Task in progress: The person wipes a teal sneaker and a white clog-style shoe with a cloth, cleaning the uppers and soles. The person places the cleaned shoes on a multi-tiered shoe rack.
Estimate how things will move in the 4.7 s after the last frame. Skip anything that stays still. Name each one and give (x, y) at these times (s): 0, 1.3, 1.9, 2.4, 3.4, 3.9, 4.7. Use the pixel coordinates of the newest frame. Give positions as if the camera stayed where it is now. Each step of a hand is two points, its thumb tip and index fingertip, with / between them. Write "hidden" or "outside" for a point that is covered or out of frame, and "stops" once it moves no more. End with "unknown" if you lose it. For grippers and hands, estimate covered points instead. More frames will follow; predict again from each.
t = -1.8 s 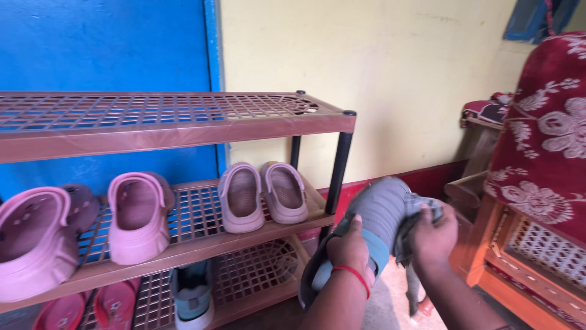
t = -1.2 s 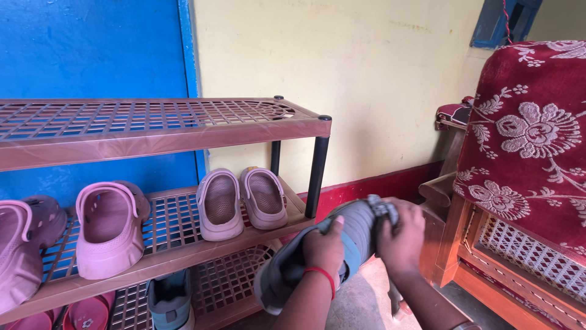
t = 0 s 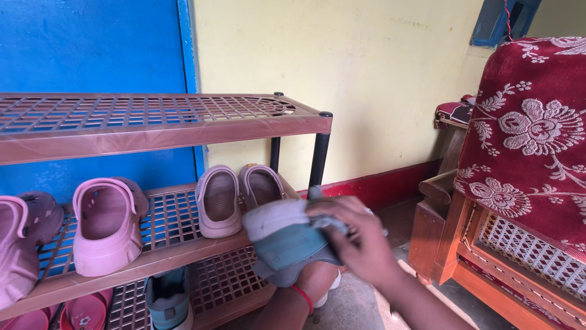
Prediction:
teal and gray sneaker: (291, 240) (349, 225) (341, 245) (341, 261) (345, 263) (364, 261) (350, 244)
gray cloth: (331, 220) (386, 207) (409, 197) (343, 220) (345, 242) (377, 231) (366, 267)
left hand: (340, 232)/(334, 217) (365, 258)/(348, 235) (337, 232)/(336, 234) (325, 223)/(327, 229) (336, 235)/(343, 229) (356, 229)/(351, 232) (341, 230)/(337, 233)
right hand: (334, 235)/(315, 219) (399, 200)/(387, 204) (422, 187)/(431, 191) (342, 229)/(349, 215) (350, 254)/(353, 234) (383, 217)/(383, 207) (373, 280)/(370, 260)

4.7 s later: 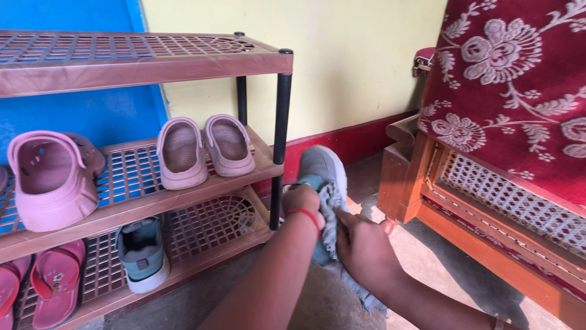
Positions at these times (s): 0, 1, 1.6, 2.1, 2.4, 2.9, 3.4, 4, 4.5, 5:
teal and gray sneaker: (320, 197) (321, 156) (351, 227) (324, 241) (300, 207) (304, 218) (316, 191) (295, 233) (302, 223) (300, 228)
gray cloth: (331, 215) (363, 223) (380, 204) (320, 193) (335, 204) (306, 166) (341, 169) (306, 202) (315, 201) (335, 193)
left hand: (310, 183)/(307, 187) (342, 131)/(351, 165) (364, 194)/(347, 187) (304, 167)/(319, 173) (318, 134)/(314, 158) (289, 148)/(292, 149) (330, 140)/(319, 135) (285, 148)/(303, 163) (301, 163)/(292, 164) (307, 152)/(307, 166)
right hand: (338, 227)/(336, 209) (351, 193)/(367, 177) (372, 170)/(368, 179) (325, 193)/(319, 168) (341, 162)/(343, 156) (315, 162)/(322, 153) (337, 149)/(334, 158) (314, 184)/(320, 172) (326, 198)/(331, 175) (313, 231)/(332, 160)

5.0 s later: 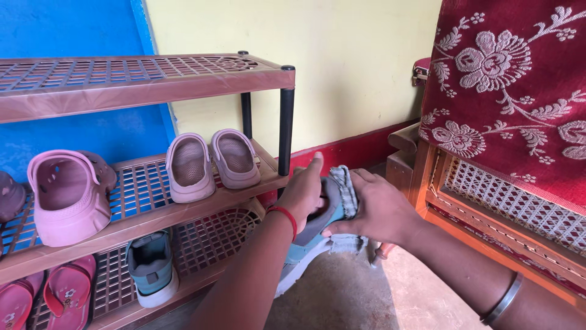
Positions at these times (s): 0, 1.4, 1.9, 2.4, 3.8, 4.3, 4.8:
teal and gray sneaker: (311, 234) (333, 242) (328, 226) (342, 225) (348, 209) (338, 223) (333, 208)
gray cloth: (344, 197) (337, 166) (329, 220) (383, 181) (378, 210) (367, 225) (348, 222)
left hand: (315, 159)/(316, 173) (326, 165)/(320, 188) (304, 155)/(306, 174) (371, 199)/(347, 203) (335, 147)/(345, 171) (326, 163)/(315, 190) (339, 130)/(321, 177)
right hand: (325, 235)/(340, 165) (344, 168)/(341, 151) (332, 214)/(327, 190) (374, 178)/(365, 172) (368, 167)/(356, 172) (346, 176)/(361, 199) (340, 173)/(346, 166)

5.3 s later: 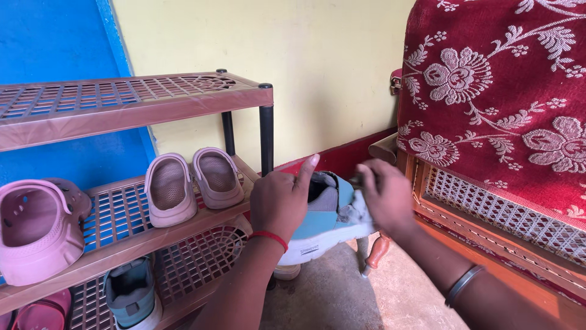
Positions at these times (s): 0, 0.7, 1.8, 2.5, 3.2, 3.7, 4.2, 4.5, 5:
teal and gray sneaker: (320, 218) (328, 231) (347, 242) (330, 227) (314, 238) (316, 216) (302, 230) (295, 226) (309, 229)
gray cloth: (359, 211) (379, 242) (315, 247) (312, 195) (298, 206) (349, 176) (319, 197) (312, 194) (346, 200)
left hand: (314, 157)/(295, 201) (331, 185)/(300, 206) (284, 182)/(315, 196) (263, 168)/(291, 184) (267, 177)/(290, 196) (322, 187)/(314, 204) (303, 194)/(291, 198) (298, 193)/(287, 201) (309, 196)/(298, 200)
right hand: (359, 166)/(360, 167) (361, 212)/(325, 192) (308, 224)/(307, 196) (308, 225)/(307, 200) (308, 223)/(299, 201) (357, 176)/(357, 169) (334, 196)/(331, 187) (328, 209)/(323, 194) (350, 200)/(347, 189)

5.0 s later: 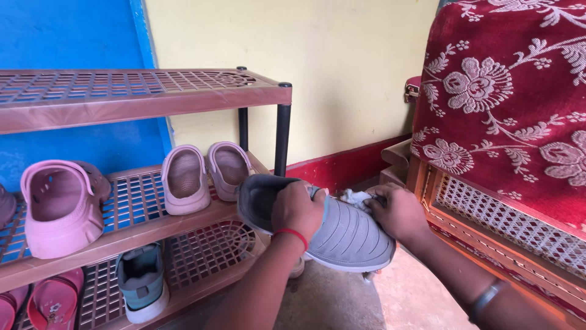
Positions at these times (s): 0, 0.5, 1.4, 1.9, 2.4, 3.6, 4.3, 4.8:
teal and gray sneaker: (320, 225) (296, 224) (328, 222) (290, 207) (302, 219) (300, 231) (319, 213) (330, 209)
gray cloth: (359, 199) (329, 208) (350, 185) (353, 180) (344, 192) (352, 193) (369, 171) (372, 164)
left hand: (323, 192)/(311, 196) (301, 188)/(289, 188) (313, 178)/(304, 186) (270, 175)/(265, 180) (298, 178)/(282, 188) (260, 166)/(259, 187) (287, 163)/(282, 179) (314, 223)/(298, 171)
right hand: (364, 199)/(361, 188) (343, 211)/(342, 202) (359, 191)/(359, 183) (352, 184)/(351, 174) (341, 189)/(338, 187) (345, 196)/(339, 190) (370, 174)/(365, 173) (389, 168)/(381, 164)

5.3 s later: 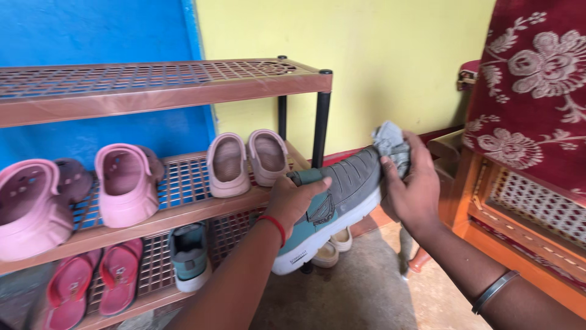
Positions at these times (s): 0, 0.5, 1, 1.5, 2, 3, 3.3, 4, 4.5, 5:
teal and gray sneaker: (328, 207) (300, 215) (287, 224) (257, 205) (276, 210) (278, 190) (284, 191) (290, 207) (286, 199) (277, 195)
gray cloth: (392, 147) (364, 148) (335, 143) (250, 174) (268, 175) (278, 191) (276, 182) (323, 148) (314, 161) (313, 165)
left hand: (328, 181)/(318, 183) (296, 183)/(281, 193) (274, 183)/(258, 197) (221, 166)/(227, 173) (241, 167)/(246, 173) (245, 166)/(230, 187) (258, 168)/(235, 191) (281, 175)/(246, 188) (290, 171)/(251, 171) (295, 170)/(256, 158)
right hand: (384, 162)/(399, 139) (365, 151)/(370, 144) (340, 151)/(345, 140) (272, 198)/(263, 174) (293, 197)/(288, 176) (283, 209)/(272, 190) (298, 190)/(294, 172) (332, 158)/(336, 145) (330, 169)/(328, 153) (323, 170)/(326, 155)

